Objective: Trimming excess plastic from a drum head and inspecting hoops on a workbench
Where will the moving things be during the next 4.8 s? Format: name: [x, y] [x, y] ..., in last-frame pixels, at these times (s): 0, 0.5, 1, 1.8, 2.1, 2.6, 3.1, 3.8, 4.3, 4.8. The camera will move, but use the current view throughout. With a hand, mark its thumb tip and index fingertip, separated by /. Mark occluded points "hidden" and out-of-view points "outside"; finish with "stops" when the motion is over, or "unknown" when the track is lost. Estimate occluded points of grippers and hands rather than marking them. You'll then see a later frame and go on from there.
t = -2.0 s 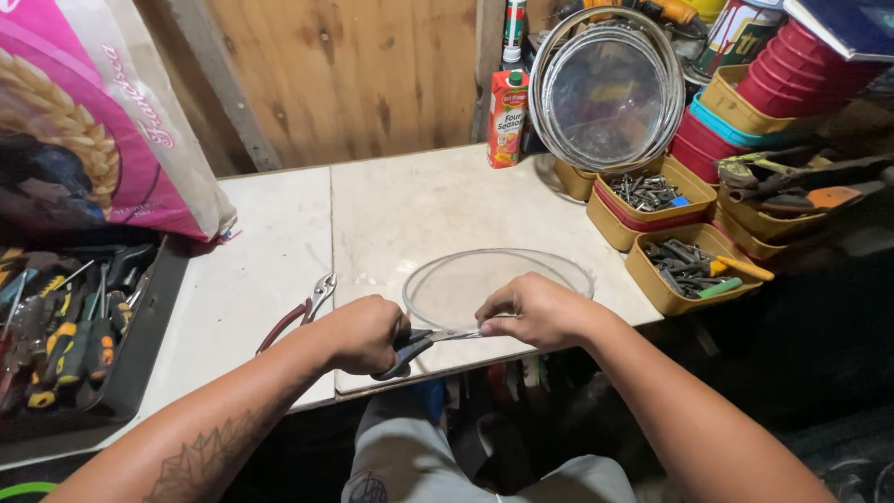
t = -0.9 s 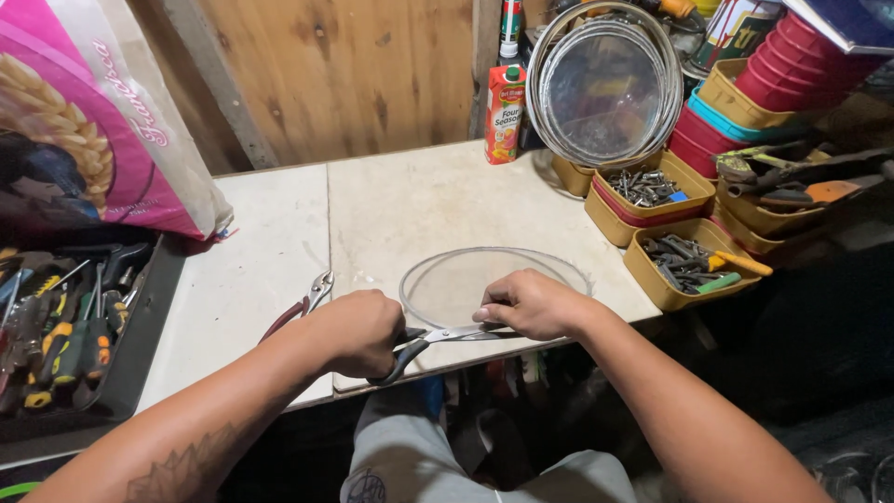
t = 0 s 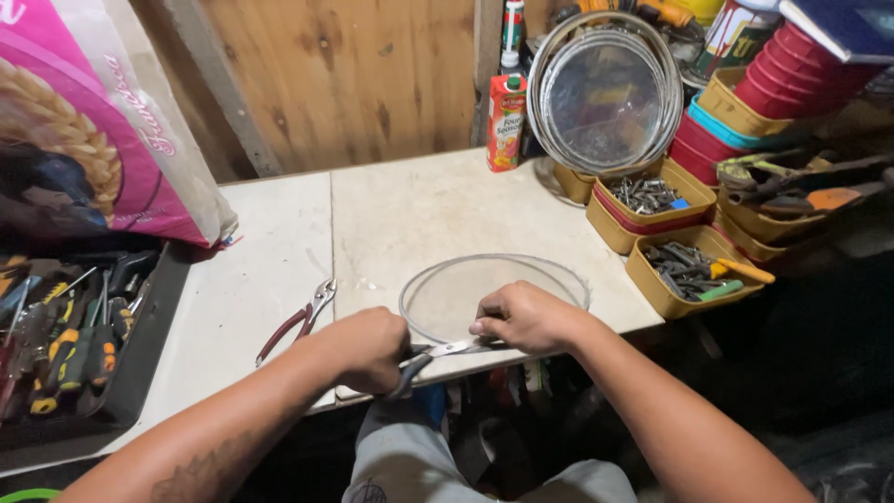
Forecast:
black-handled scissors: [437, 351] [437, 348] [414, 353] [434, 351] [430, 355] [400, 362] [399, 365] [412, 358] [417, 354] [430, 351]
left hand: [391, 373]/[389, 365] [397, 374]/[389, 366] [365, 377]/[368, 375] [384, 370]/[384, 366] [378, 377]/[379, 370] [345, 390]/[344, 394] [348, 387]/[347, 383] [367, 379]/[366, 376] [375, 377]/[374, 368] [383, 373]/[383, 367]
right hand: [477, 323]/[480, 331] [475, 322]/[479, 329] [477, 325]/[480, 332] [470, 327]/[476, 334] [468, 330]/[473, 336] [469, 332]/[475, 339] [468, 331]/[474, 339] [470, 328]/[471, 338] [465, 315]/[467, 328] [459, 309]/[458, 319]

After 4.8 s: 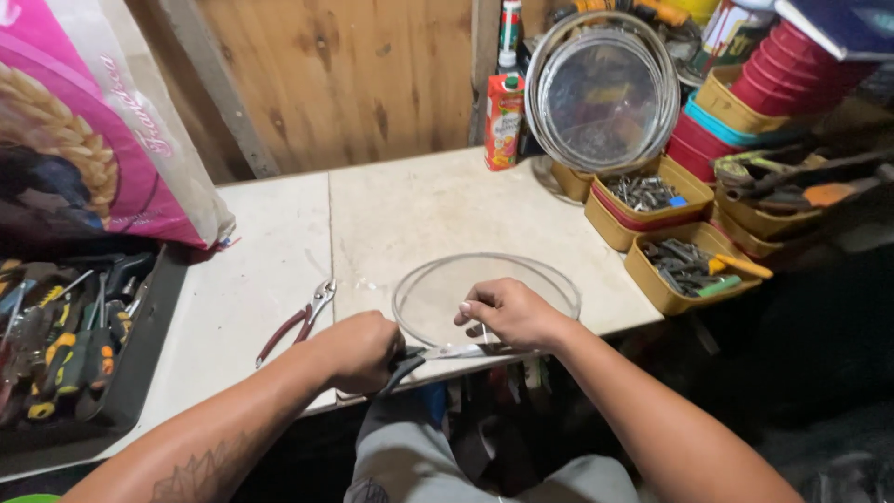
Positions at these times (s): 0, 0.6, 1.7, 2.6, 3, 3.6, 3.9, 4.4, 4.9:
black-handled scissors: [432, 354] [430, 346] [420, 350] [406, 359] [416, 358] [425, 356] [420, 352] [409, 352] [418, 348]
left hand: [385, 376]/[384, 371] [379, 368]/[384, 365] [369, 374]/[370, 370] [357, 385]/[356, 381] [371, 383]/[369, 376] [384, 373]/[383, 370] [370, 379]/[372, 374] [360, 380]/[364, 376] [360, 369]/[362, 364]
right hand: [461, 311]/[460, 322] [478, 326]/[485, 329] [475, 324]/[482, 329] [471, 326]/[479, 332] [476, 317]/[479, 325] [475, 310]/[476, 314] [504, 349]/[495, 335] [492, 339]/[481, 333] [484, 323]/[486, 327]

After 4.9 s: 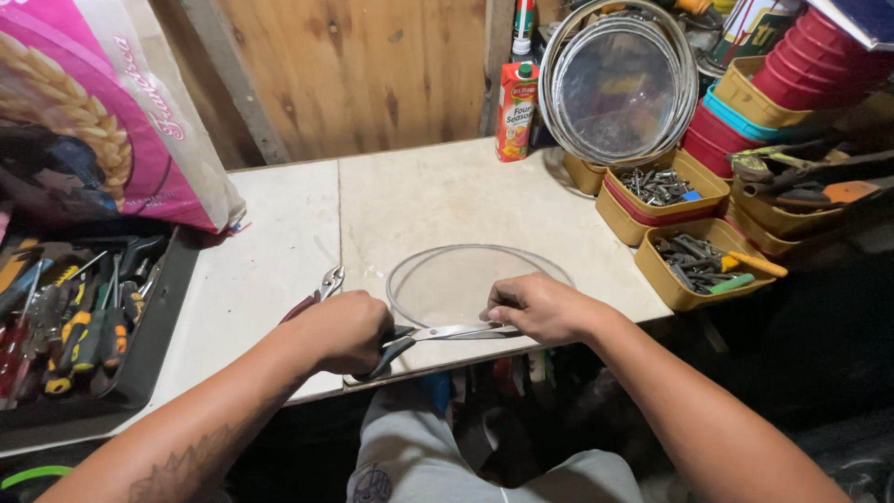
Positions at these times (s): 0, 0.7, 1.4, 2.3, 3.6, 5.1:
left hand: [368, 353]/[369, 348] [377, 363]/[374, 351] [373, 346]/[372, 347] [388, 358]/[388, 352] [374, 359]/[372, 353] [373, 342]/[369, 346]
right hand: [491, 311]/[494, 316] [480, 306]/[491, 312] [473, 305]/[482, 312] [482, 288]/[480, 292] [484, 312]/[486, 314] [467, 297]/[466, 302]

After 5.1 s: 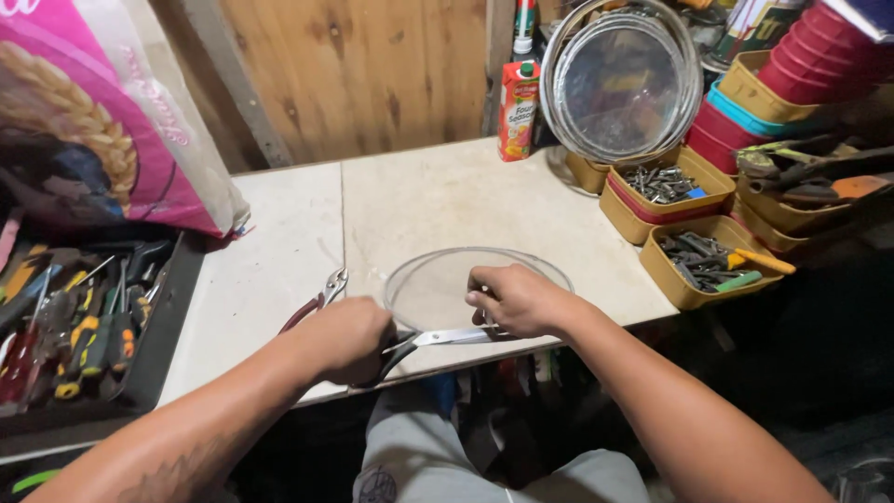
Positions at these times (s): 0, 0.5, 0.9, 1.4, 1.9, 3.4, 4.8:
black-handled scissors: [426, 338] [440, 330] [439, 324] [447, 324] [449, 325] [435, 329] [449, 328]
clear drum head with metal rim: [479, 292] [511, 283] [507, 281] [508, 282] [505, 285] [499, 286] [496, 282]
left hand: [379, 342]/[375, 346] [405, 357]/[402, 347] [394, 348]/[393, 343] [393, 343]/[393, 340] [403, 327]/[399, 332] [394, 359]/[387, 345] [400, 351]/[402, 346]
right hand: [472, 296]/[471, 301] [493, 326]/[493, 322] [496, 306]/[500, 309] [496, 306]/[506, 309] [492, 310]/[503, 313] [494, 310]/[497, 314] [484, 271]/[478, 283]

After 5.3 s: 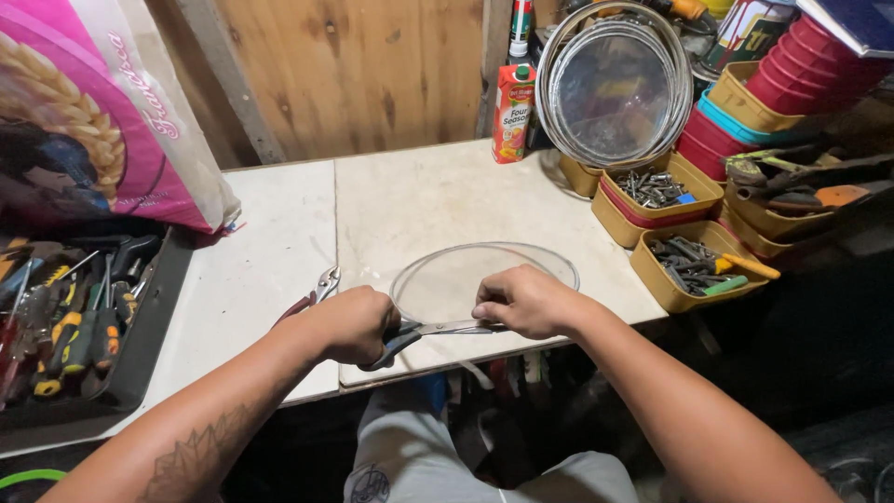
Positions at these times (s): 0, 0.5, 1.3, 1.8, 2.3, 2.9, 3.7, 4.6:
black-handled scissors: [429, 330] [442, 329] [441, 343] [436, 336] [356, 315] [355, 222] [303, 328] [398, 377]
curved clear plastic offcut strip: hidden hidden hidden hidden hidden [371, 196] [400, 200] [400, 200]
left hand: [386, 358]/[382, 350] [391, 349]/[392, 341] [404, 344]/[397, 343] [403, 364]/[394, 354] [365, 356]/[346, 358] [382, 253]/[372, 260] [336, 358]/[330, 363] [406, 431]/[388, 420]
right hand: [478, 310]/[480, 313] [473, 303]/[479, 309] [480, 265]/[475, 279] [502, 292]/[500, 289] [445, 287]/[441, 283] [418, 243]/[419, 233] [582, 369]/[588, 354] [522, 356]/[524, 344]

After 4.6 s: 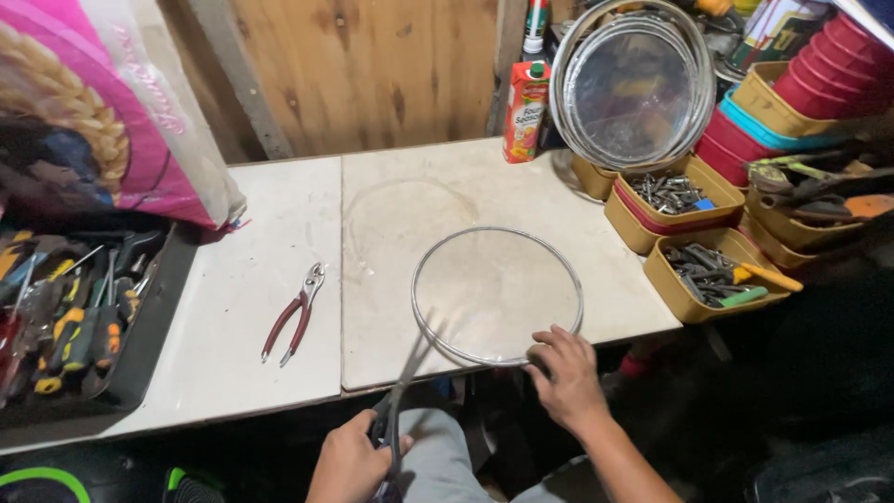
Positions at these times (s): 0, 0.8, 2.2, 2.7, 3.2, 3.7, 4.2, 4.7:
black-handled scissors: [401, 386] [462, 394] [444, 410] [437, 414] [437, 409] [441, 387] [455, 330] [434, 301]
clear drum head with metal rim: [497, 296] [549, 320] [528, 327] [520, 336] [522, 334] [519, 318] [535, 276] [531, 265]
left hand: [408, 442]/[390, 429] [427, 455]/[415, 436] [407, 470]/[383, 458] [380, 464]/[367, 456] [388, 454]/[372, 444] [385, 426]/[376, 421] [406, 362]/[407, 357] [406, 339]/[391, 335]
right hand: [529, 367]/[531, 355] [588, 366]/[610, 329] [577, 373]/[616, 306] [590, 368]/[601, 329] [587, 366]/[600, 324] [561, 357]/[580, 320] [539, 327]/[572, 296] [533, 332]/[543, 319]

